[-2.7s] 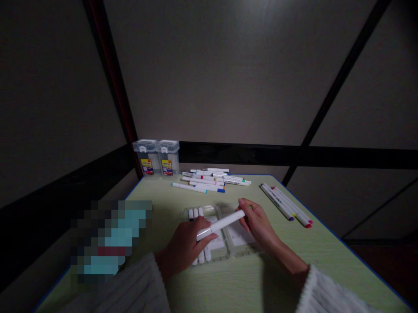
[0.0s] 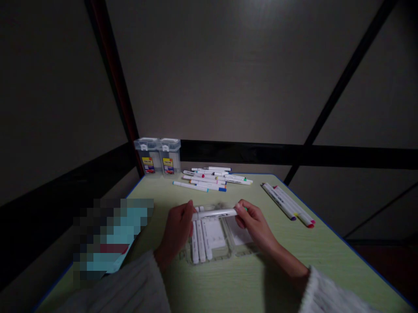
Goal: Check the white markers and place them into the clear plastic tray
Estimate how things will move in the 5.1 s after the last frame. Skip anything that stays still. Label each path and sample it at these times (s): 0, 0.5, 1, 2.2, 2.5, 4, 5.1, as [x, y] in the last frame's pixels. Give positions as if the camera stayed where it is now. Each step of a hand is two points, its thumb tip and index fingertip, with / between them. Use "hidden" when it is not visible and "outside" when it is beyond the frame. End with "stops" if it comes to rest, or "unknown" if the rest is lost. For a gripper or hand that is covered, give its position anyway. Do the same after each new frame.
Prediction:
left hand: [194, 202]/[195, 220] [199, 207]/[201, 218] [204, 217]/[206, 213] [201, 205]/[195, 227] [198, 201]/[193, 229] [200, 217]/[191, 240] [202, 215]/[194, 238]
right hand: [235, 204]/[239, 219] [239, 200]/[242, 220] [246, 196]/[249, 218] [248, 198]/[250, 219] [243, 201]/[244, 217] [239, 200]/[239, 218] [240, 200]/[243, 225]

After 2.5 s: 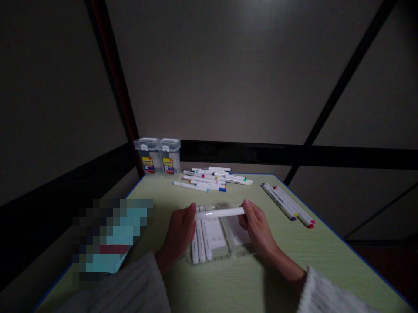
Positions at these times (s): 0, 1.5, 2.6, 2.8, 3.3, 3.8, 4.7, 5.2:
white marker with green ends: [220, 213] [221, 216] [222, 219] [221, 216] [216, 213] [213, 209] stops
left hand: [198, 201]/[193, 229] [200, 217]/[191, 240] [201, 215]/[194, 238] [200, 209]/[194, 234] [193, 202]/[188, 230] [185, 198]/[182, 220] [183, 196]/[181, 220] [187, 198]/[184, 223]
right hand: [243, 201]/[244, 217] [238, 200]/[239, 219] [240, 200]/[243, 225] [239, 200]/[243, 226] [240, 204]/[241, 226] [232, 210]/[231, 218] [232, 209]/[227, 210] [234, 206]/[232, 213]

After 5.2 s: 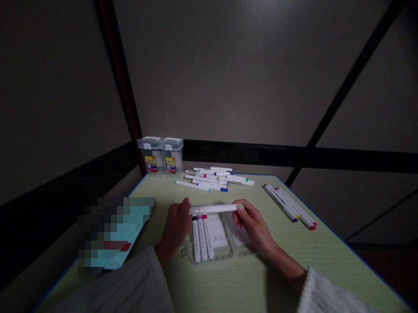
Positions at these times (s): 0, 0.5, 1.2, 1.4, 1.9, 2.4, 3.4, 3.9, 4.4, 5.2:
white marker with green ends: [216, 209] [219, 212] [223, 216] [223, 216] [224, 215] [223, 213] [216, 213] [218, 217] [224, 224] [220, 220]
left hand: [189, 197]/[187, 221] [195, 205]/[191, 227] [198, 207]/[197, 228] [197, 206]/[196, 225] [199, 209]/[198, 229] [198, 206]/[199, 221] [189, 196]/[189, 213] [189, 199]/[191, 216] [196, 219]/[197, 236] [193, 205]/[193, 224]
right hand: [237, 206]/[234, 213] [243, 202]/[242, 216] [245, 201]/[251, 226] [246, 201]/[252, 225] [247, 200]/[251, 227] [246, 200]/[250, 227] [235, 210]/[236, 223] [243, 209]/[246, 228] [241, 203]/[246, 228] [245, 207]/[249, 229]

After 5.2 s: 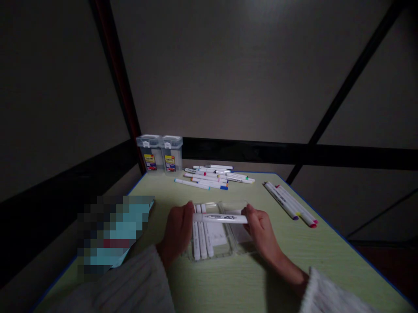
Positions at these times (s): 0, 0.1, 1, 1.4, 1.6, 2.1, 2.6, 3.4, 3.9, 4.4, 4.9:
white marker with green ends: [219, 218] [219, 217] [214, 211] [214, 211] [215, 212] [216, 212] [215, 211] [217, 211] [223, 215] [222, 213] [217, 211]
left hand: [192, 203]/[192, 222] [191, 202]/[192, 221] [188, 195]/[190, 211] [188, 193]/[188, 209] [189, 194]/[190, 212] [194, 198]/[191, 218] [193, 199]/[191, 214] [204, 208]/[200, 213] [210, 218]/[205, 218] [204, 207]/[203, 214] [199, 198]/[197, 209]
right hand: [245, 205]/[249, 227] [246, 205]/[248, 227] [237, 208]/[238, 216] [235, 212]/[234, 217] [238, 209]/[237, 218] [240, 205]/[240, 216] [239, 207]/[239, 216] [240, 202]/[241, 212] [242, 199]/[241, 214] [243, 200]/[239, 211] [242, 208]/[236, 218]

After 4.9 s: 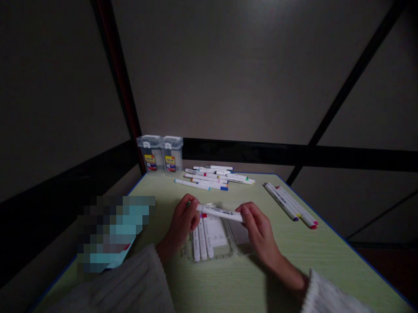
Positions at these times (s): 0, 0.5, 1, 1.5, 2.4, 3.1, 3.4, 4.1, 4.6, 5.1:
white marker with green ends: [217, 212] [209, 213] [207, 218] [208, 212] [208, 210] [208, 228] [209, 227] [210, 231] stops
left hand: [200, 198]/[197, 209] [193, 194]/[191, 201] [191, 194]/[189, 200] [191, 193]/[187, 201] [191, 195]/[186, 194] [200, 204]/[196, 198] [205, 213]/[200, 194] [205, 215]/[204, 197] [205, 217]/[207, 203] [206, 218]/[210, 203]
right hand: [242, 209]/[236, 219] [230, 226]/[221, 224] [223, 239]/[212, 231] [227, 225]/[221, 220] [227, 219]/[222, 219] [218, 272]/[206, 239] [216, 272]/[206, 238] [214, 275]/[206, 242] stops

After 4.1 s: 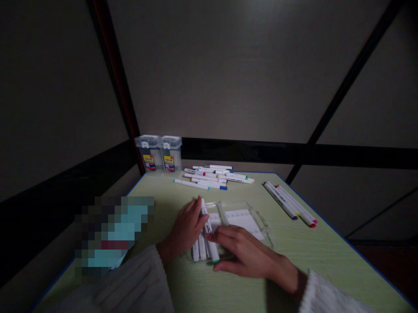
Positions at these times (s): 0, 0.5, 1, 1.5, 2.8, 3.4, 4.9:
white marker with green ends: [209, 230] [209, 230] [210, 231] [210, 230] [211, 224] [211, 224] [255, 190]
left hand: [204, 215]/[203, 197] [204, 216]/[207, 202] [205, 218]/[209, 203] [205, 217]/[208, 202] [205, 218]/[211, 204] [202, 218]/[211, 204] [202, 218]/[208, 199]
right hand: [213, 275]/[205, 242] [211, 275]/[204, 242] [210, 274]/[205, 240] [211, 270]/[205, 241] [213, 263]/[205, 230] [214, 241]/[209, 232] [260, 199]/[252, 195]

